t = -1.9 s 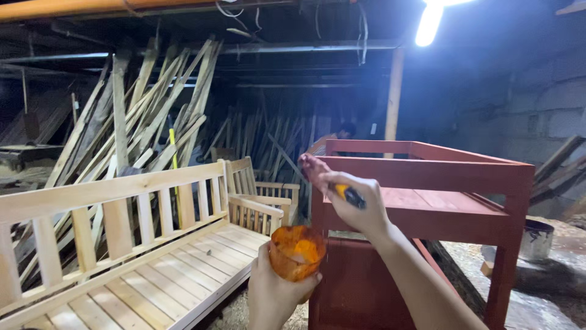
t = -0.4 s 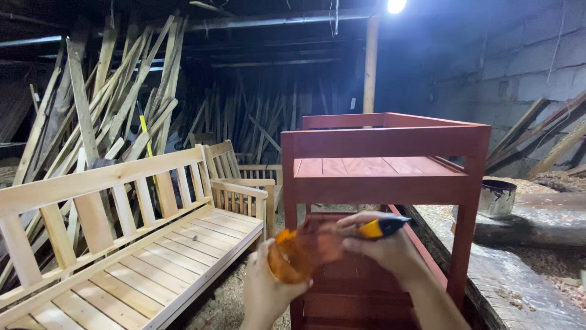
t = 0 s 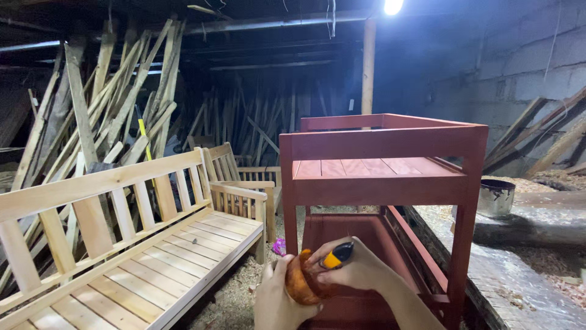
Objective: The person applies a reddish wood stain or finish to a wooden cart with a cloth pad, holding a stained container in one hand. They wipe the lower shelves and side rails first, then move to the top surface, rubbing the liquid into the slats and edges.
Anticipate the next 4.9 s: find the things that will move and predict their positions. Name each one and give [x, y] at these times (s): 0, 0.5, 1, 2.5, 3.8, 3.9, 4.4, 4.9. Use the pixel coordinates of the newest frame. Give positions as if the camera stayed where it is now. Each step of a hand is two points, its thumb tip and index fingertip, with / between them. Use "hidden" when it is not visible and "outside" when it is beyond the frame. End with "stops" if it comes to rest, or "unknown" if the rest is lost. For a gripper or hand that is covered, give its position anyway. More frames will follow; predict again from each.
orange stained plastic cup: [302, 280] [302, 279] [305, 283] [338, 282] [293, 294] [294, 294] [272, 299] [306, 270]
paintbrush with yellow and black handle: [328, 262] [329, 261] [329, 270] [526, 228] [412, 224] [387, 229] [285, 229] [388, 219]
left hand: [320, 310]/[290, 254] [320, 307]/[289, 252] [323, 310]/[291, 255] [354, 307]/[309, 260] [314, 311]/[266, 277] [313, 313]/[268, 276] [295, 304]/[249, 276] [324, 288]/[281, 252]
right hand: [320, 281]/[311, 265] [318, 280]/[315, 265] [315, 288]/[308, 269] [512, 223]/[524, 217] [400, 215]/[401, 212] [381, 216]/[385, 210] [275, 225]/[276, 212] [376, 217]/[381, 208]

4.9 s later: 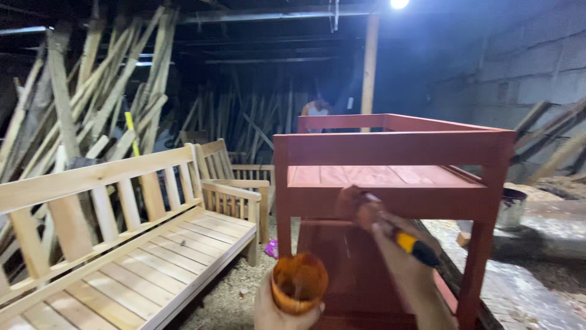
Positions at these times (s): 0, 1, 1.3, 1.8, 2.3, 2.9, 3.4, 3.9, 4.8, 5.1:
orange stained plastic cup: [299, 283] [241, 213] [264, 215] [294, 220] [288, 226] [382, 216] [373, 223] [297, 220] [255, 235] [239, 251]
paintbrush with yellow and black handle: [390, 229] [301, 257] [415, 229] [539, 229] [425, 229] [502, 188] [522, 238] [370, 166] [414, 187] [304, 217]
left hand: [319, 304]/[273, 263] [265, 227]/[231, 209] [286, 228]/[253, 208] [315, 236]/[279, 204] [310, 243]/[271, 215] [408, 234]/[367, 207] [402, 244]/[359, 218] [320, 233]/[281, 209] [277, 244]/[241, 229] [263, 260]/[224, 245]
right hand: [378, 227]/[383, 217] [289, 251]/[290, 240] [406, 233]/[405, 219] [520, 218]/[530, 207] [411, 234]/[421, 219] [503, 193]/[497, 170] [513, 248]/[515, 230] [366, 181]/[375, 147] [400, 183]/[405, 171] [296, 218]/[298, 202]

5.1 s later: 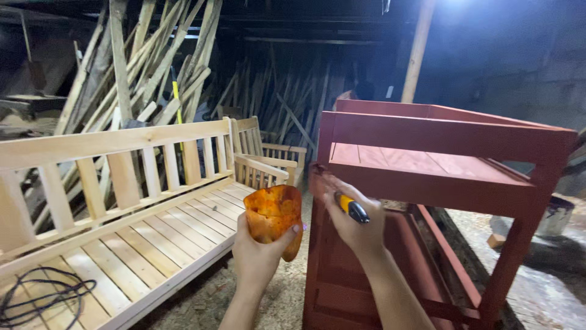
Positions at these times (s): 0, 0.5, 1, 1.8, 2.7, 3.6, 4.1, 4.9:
orange stained plastic cup: [274, 216] [316, 227] [352, 262] [309, 256] [279, 271] [281, 257] [279, 260] [305, 289]
paintbrush with yellow and black handle: [337, 194] [518, 225] [484, 255] [379, 266] [332, 233] [356, 255] [345, 284] [346, 282]
left hand: [295, 227]/[260, 210] [337, 241]/[305, 217] [368, 296]/[334, 241] [330, 280]/[287, 240] [295, 291]/[255, 263] [304, 276]/[268, 254] [303, 276]/[264, 255] [330, 306]/[290, 281]
right hand: [329, 194]/[333, 179] [505, 217]/[509, 204] [464, 255]/[466, 237] [356, 270]/[352, 251] [336, 234]/[325, 226] [349, 241]/[352, 238] [341, 274]/[341, 271] [338, 275]/[340, 269]

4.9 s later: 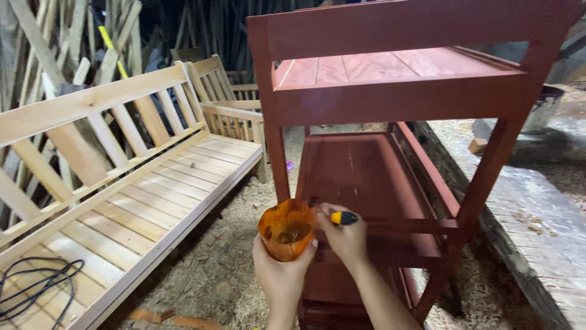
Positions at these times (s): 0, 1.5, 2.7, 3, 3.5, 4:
orange stained plastic cup: [287, 230] [356, 250] [389, 202] [385, 201] [388, 203] [381, 206]
paintbrush with yellow and black handle: [330, 215] [404, 258] [470, 178] [472, 182] [488, 172] [465, 202]
left hand: [314, 241]/[272, 226] [368, 275]/[337, 222] [408, 233]/[362, 182] [408, 228]/[358, 180] [410, 232]/[360, 181] [403, 234]/[354, 185]
right hand: [321, 210]/[323, 204] [384, 257]/[392, 242] [474, 186]/[464, 174] [476, 188]/[462, 174] [492, 177]/[482, 171] [474, 211]/[453, 192]

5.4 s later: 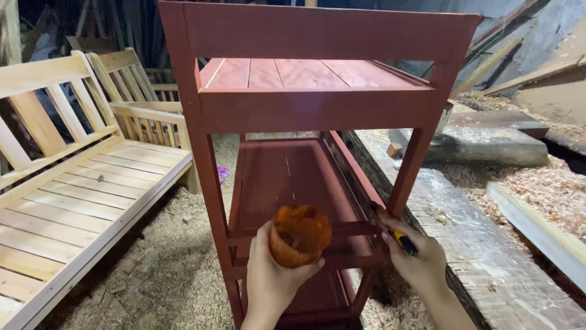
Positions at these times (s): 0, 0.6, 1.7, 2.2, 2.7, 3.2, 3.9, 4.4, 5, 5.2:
orange stained plastic cup: [300, 236] [301, 240] [300, 231] [309, 230] [313, 232] [323, 239] [304, 263] [308, 262] [314, 265] [314, 267]
paintbrush with yellow and black handle: [392, 229] [390, 226] [402, 176] [394, 168] [425, 204] [397, 252] [370, 292] [363, 264] [361, 269] [362, 264]
left hand: [324, 258]/[273, 216] [323, 264]/[275, 220] [322, 255]/[275, 213] [332, 252]/[280, 212] [334, 254]/[284, 214] [344, 261]/[296, 221] [326, 288]/[283, 248] [331, 287]/[288, 244] [336, 291]/[291, 248] [335, 292]/[290, 246]
right hand: [387, 239]/[388, 223] [384, 237]/[386, 222] [412, 187]/[387, 172] [412, 177]/[390, 169] [419, 215]/[416, 197] [402, 261]/[390, 244] [372, 294]/[362, 276] [365, 269]/[356, 257] [366, 269]/[355, 259] [364, 274]/[354, 259]

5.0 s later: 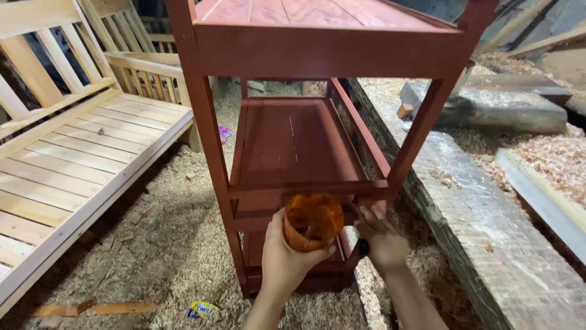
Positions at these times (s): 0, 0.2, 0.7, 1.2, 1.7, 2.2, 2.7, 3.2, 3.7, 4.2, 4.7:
orange stained plastic cup: [313, 222] [313, 224] [309, 226] [303, 229] [268, 238] [231, 233] [211, 243] [181, 233] [189, 233] [191, 238] [228, 238]
paintbrush with yellow and black handle: [359, 229] [361, 225] [359, 226] [361, 228] [342, 234] [296, 238] [264, 251] [260, 230] [264, 222] [247, 255] [369, 258]
left hand: [334, 247]/[292, 205] [332, 248]/[291, 204] [329, 250]/[291, 209] [322, 255]/[287, 212] [291, 259]/[261, 227] [258, 250]/[221, 223] [240, 257]/[200, 238] [211, 245]/[163, 228] [218, 245]/[173, 229] [220, 248]/[176, 232] [255, 252]/[216, 230]
right hand: [364, 229]/[354, 219] [361, 234]/[353, 219] [363, 229]/[352, 220] [361, 228]/[356, 215] [340, 238]/[337, 225] [305, 267]/[289, 239] [264, 260]/[262, 243] [253, 219]/[252, 213] [254, 221]/[254, 216] [244, 260]/[235, 247] [365, 252]/[369, 242]

